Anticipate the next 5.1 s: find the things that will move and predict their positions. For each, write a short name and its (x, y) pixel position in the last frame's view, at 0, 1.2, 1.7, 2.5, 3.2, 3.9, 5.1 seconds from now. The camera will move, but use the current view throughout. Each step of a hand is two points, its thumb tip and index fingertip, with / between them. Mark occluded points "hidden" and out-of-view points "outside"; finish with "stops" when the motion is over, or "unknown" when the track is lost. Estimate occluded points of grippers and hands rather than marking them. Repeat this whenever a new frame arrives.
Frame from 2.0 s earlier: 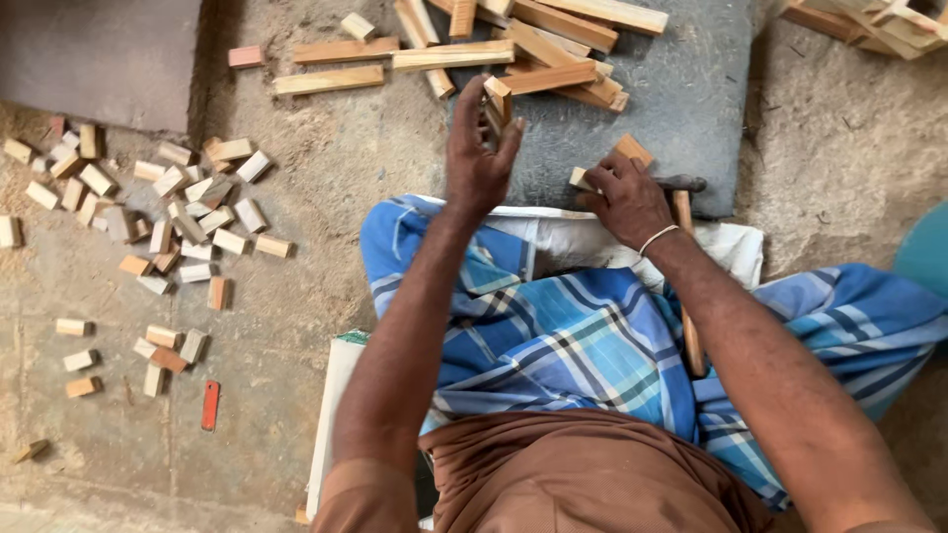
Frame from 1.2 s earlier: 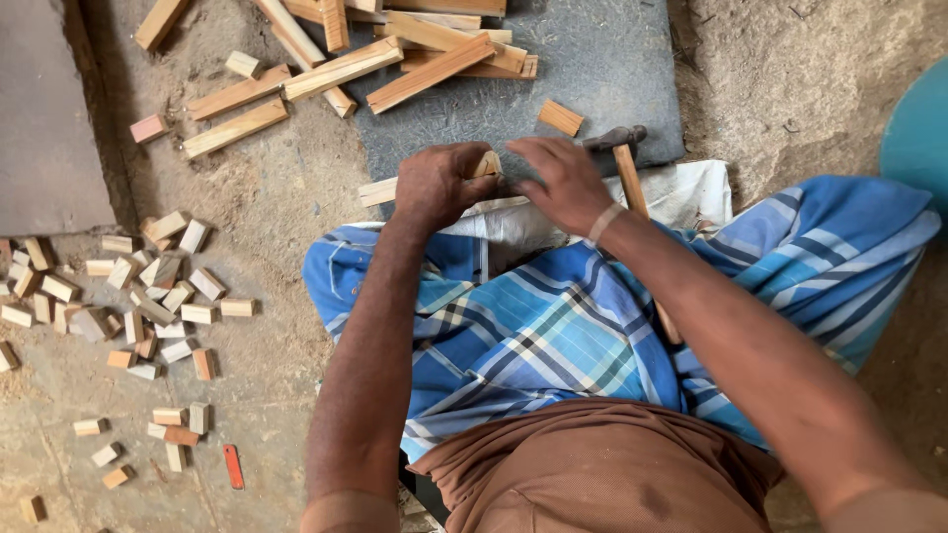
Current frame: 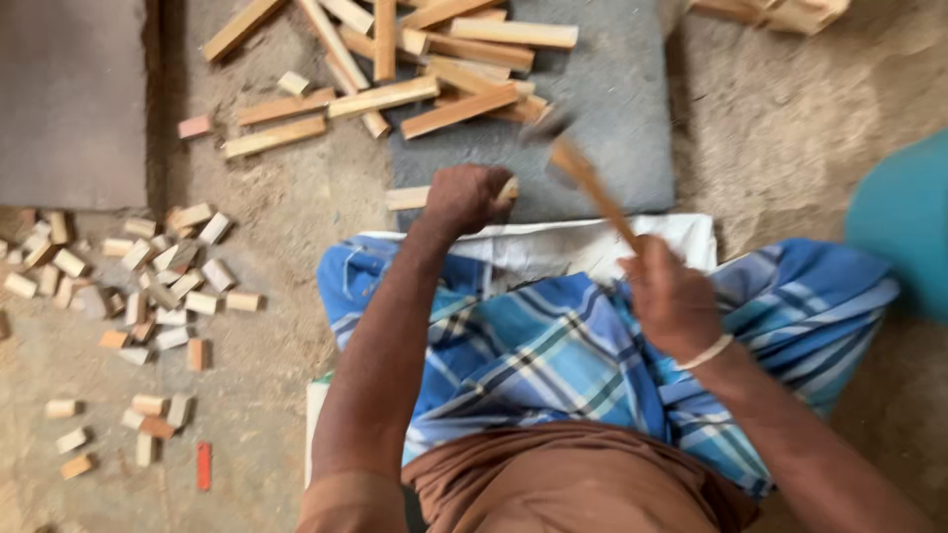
hammer with wooden handle: (595, 192) (673, 203) (673, 203) (654, 223) (632, 183) (662, 267) (621, 216)
pale wooden strip: (444, 194) (469, 190) (448, 172) (450, 185) (454, 184) (480, 196) (460, 187)
orange-brown wooden strip: (459, 110) (459, 110) (459, 110) (459, 110) (459, 110) (459, 110) (494, 146)
left hand: (511, 200)/(509, 181) (509, 214)/(508, 183) (518, 179)/(513, 135) (513, 201)/(509, 176) (518, 192)/(513, 173) (532, 243)/(522, 199) (518, 160)/(504, 128)
right hand: (626, 261)/(645, 254) (569, 183)/(572, 164) (544, 198)/(531, 185) (639, 266)/(643, 269) (642, 259)/(660, 249) (573, 153)/(573, 113) (627, 286)/(645, 239)

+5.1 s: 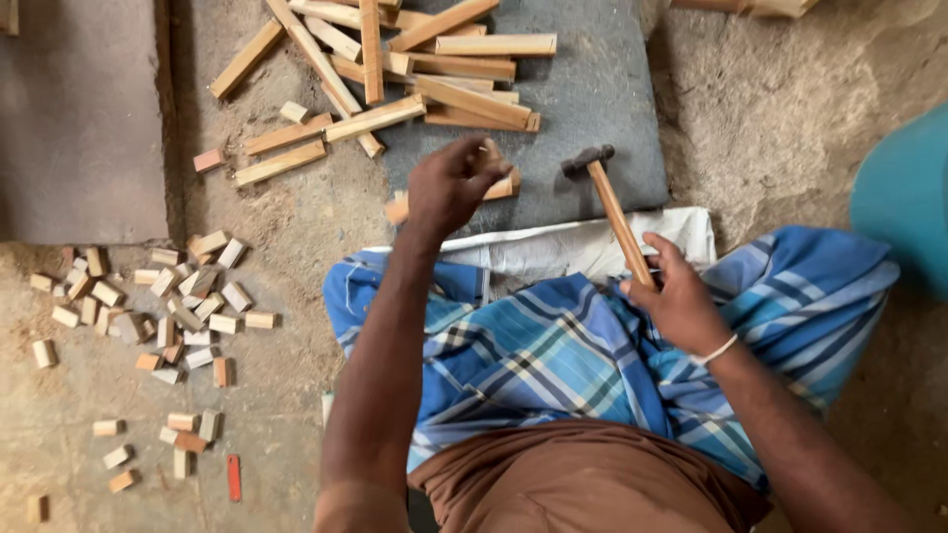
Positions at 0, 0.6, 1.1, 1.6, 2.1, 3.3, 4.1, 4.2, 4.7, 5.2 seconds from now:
hammer with wooden handle: (615, 215) (608, 215) (579, 214) (594, 200) (621, 221) (559, 199) (613, 255) stops
pale wooden strip: (452, 198) hidden hidden hidden hidden hidden hidden hidden hidden (605, 211)
orange-brown wooden strip: (481, 157) (445, 186) (442, 187) (447, 185) (439, 177) (432, 174) (461, 179) (468, 182) (497, 181) (554, 209)
left hand: (506, 168)/(492, 138) (512, 195)/(503, 176) (510, 194)/(500, 185) (509, 183)/(497, 174) (400, 180)/(364, 177) (504, 179)/(493, 164) (543, 180)/(527, 172) (559, 189)/(552, 171) (507, 182)/(499, 165) (576, 305)/(592, 291)
right hand: (626, 285)/(642, 236) (615, 261)/(615, 273) (619, 262)/(638, 244) (625, 270)/(645, 259) (623, 272)/(628, 291) (602, 249)/(618, 234) (590, 215)/(592, 228) (583, 187)/(585, 199) (594, 172)/(594, 175) (621, 240)/(621, 235)

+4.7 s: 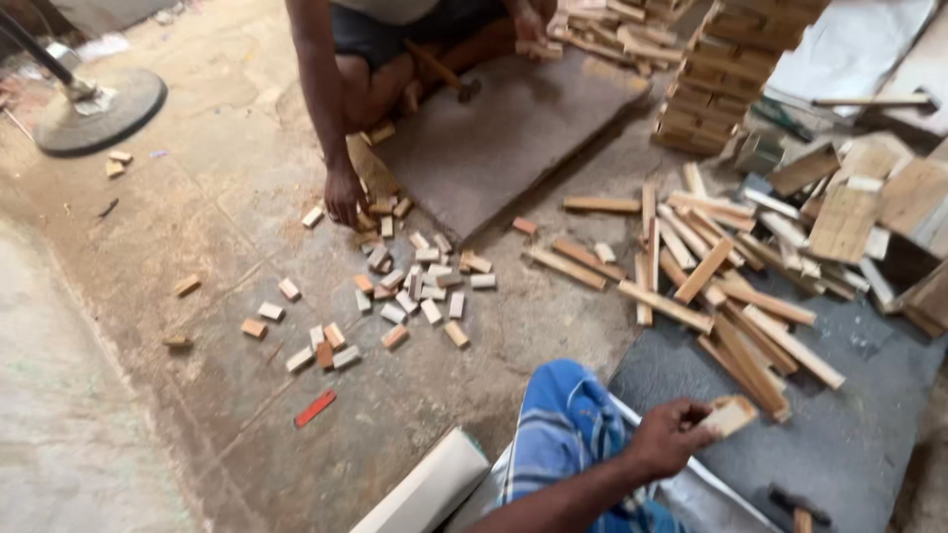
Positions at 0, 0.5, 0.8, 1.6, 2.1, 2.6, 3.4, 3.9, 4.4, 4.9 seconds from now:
orange-brown wooden strip: (718, 422) (761, 488) outside outside stops
pale wooden strip: (792, 345) (792, 345) (792, 345) (792, 345) (792, 345) (775, 346) outside (704, 473) (673, 434) (667, 419)
small tan wooden block: hidden hidden hidden hidden hidden hidden hidden hidden outside (780, 517)
left hand: (726, 431)/(722, 412) outside (721, 435)/(713, 391) (702, 436)/(684, 390) (707, 434)/(686, 393) (724, 429)/(705, 387) outside/(754, 507) (697, 480)/(718, 459) (665, 435)/(670, 414) (650, 400)/(654, 396)
right hand: (778, 488)/(769, 490) outside outside outside outside (789, 397)/(807, 386) outside outside outside (793, 523)/(809, 498)

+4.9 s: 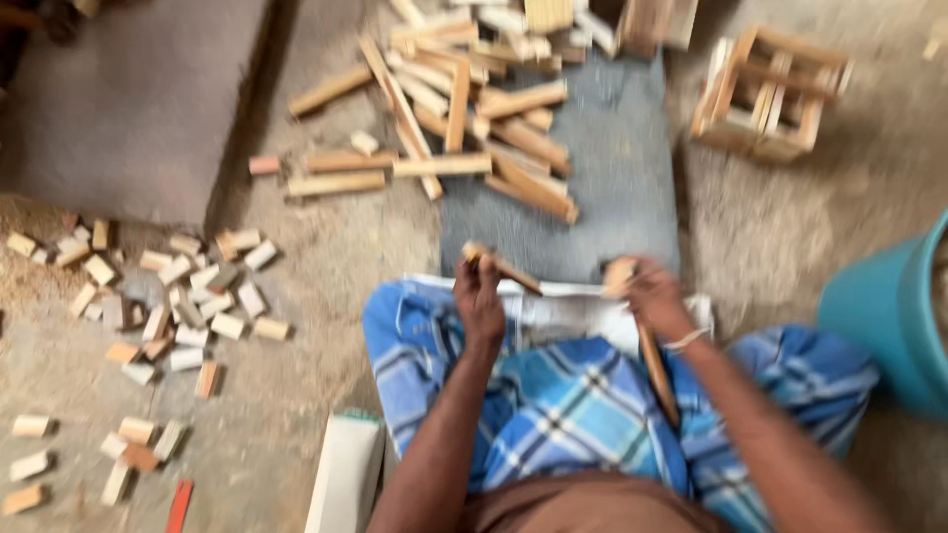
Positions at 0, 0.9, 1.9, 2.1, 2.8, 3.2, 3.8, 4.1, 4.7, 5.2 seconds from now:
hammer with wooden handle: (649, 348) (649, 348) (648, 338) (642, 301) (709, 303) (622, 314) (648, 341) stops
pale wooden strip: (502, 268) (491, 217) (482, 251) (483, 250) (481, 248) (491, 251) (505, 255) (512, 248) (517, 217) (486, 240)
small tan wooden block: (619, 277) (552, 250) hidden hidden hidden hidden hidden hidden hidden hidden
small cream wooden block: hidden hidden hidden hidden hidden hidden hidden hidden (789, 174) (541, 259)
left hand: (483, 260)/(486, 253) (534, 216)/(523, 192) (530, 269)/(530, 250) (533, 268)/(530, 248) (530, 263)/(529, 244) (503, 234)/(496, 217) (474, 252)/(466, 230) (545, 280)/(544, 251) (534, 233)/(521, 197) (547, 260)/(546, 229)
right hand: (629, 275)/(630, 248) (554, 263)/(543, 246) (640, 350)/(631, 341) (643, 341)/(642, 351) (640, 320)/(648, 315) (632, 366)/(635, 356) outside/(940, 237) outside (814, 184)/(789, 158) (554, 271)/(547, 252)

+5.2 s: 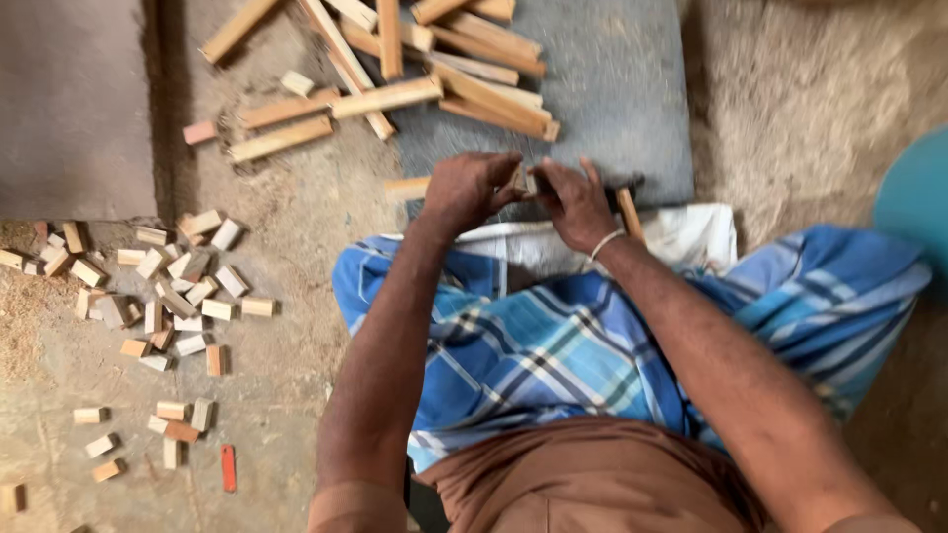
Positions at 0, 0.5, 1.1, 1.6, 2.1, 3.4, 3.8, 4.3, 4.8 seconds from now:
hammer with wooden handle: (633, 222) (633, 222) (635, 238) (608, 207) (630, 198) (629, 240) (629, 240) (629, 240) (640, 235)
pale wooden strip: (447, 185) (463, 194) (462, 190) (468, 187) (475, 186) (497, 178) (472, 181) (466, 194) (456, 189)
small cream wooden block: (529, 184) hidden hidden hidden hidden (555, 166) (529, 167) (526, 180) hidden
pale yellow wooden strip: (387, 96) (387, 96) (387, 96) (387, 96) (387, 96) (459, 93) (643, 190) (488, 214) (459, 174)
left hand: (527, 193)/(522, 155) (525, 204)/(517, 178) (525, 199)/(520, 174) (529, 192)/(522, 173) (536, 191)/(528, 172) (531, 181)/(534, 170) (520, 213)/(511, 178) (501, 197)/(479, 176) (527, 190)/(518, 151)
right hand: (546, 196)/(535, 175) (575, 235)/(581, 195) (644, 284)/(639, 292) (641, 262)/(661, 255) (655, 260)/(678, 260) (550, 124)/(554, 97) (660, 248)/(647, 239) (614, 306)/(620, 280) (631, 273)/(643, 225)

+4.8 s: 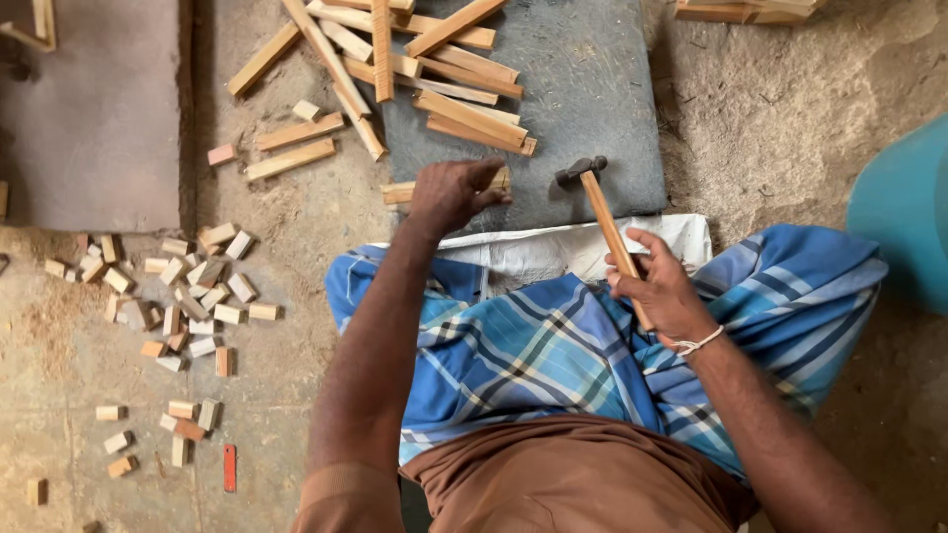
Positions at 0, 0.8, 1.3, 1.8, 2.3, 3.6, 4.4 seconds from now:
hammer with wooden handle: (612, 240) (604, 237) (706, 163) (708, 161) (627, 219) (611, 227) (571, 224)
pale yellow wooden strip: (444, 187) (443, 195) (445, 194) (451, 194) (462, 196) (448, 192) (449, 193)
left hand: (509, 201)/(501, 166) (503, 202)/(498, 179) (508, 201)/(502, 182) (510, 197)/(501, 182) (511, 188)/(526, 167) (514, 205)/(505, 182) (520, 206)/(510, 188)
right hand: (609, 279)/(623, 234) (606, 273)/(596, 276) (662, 268)/(659, 246) (646, 251)/(656, 256) (634, 276)/(642, 291) (612, 273)/(622, 295) (615, 275)/(636, 268)

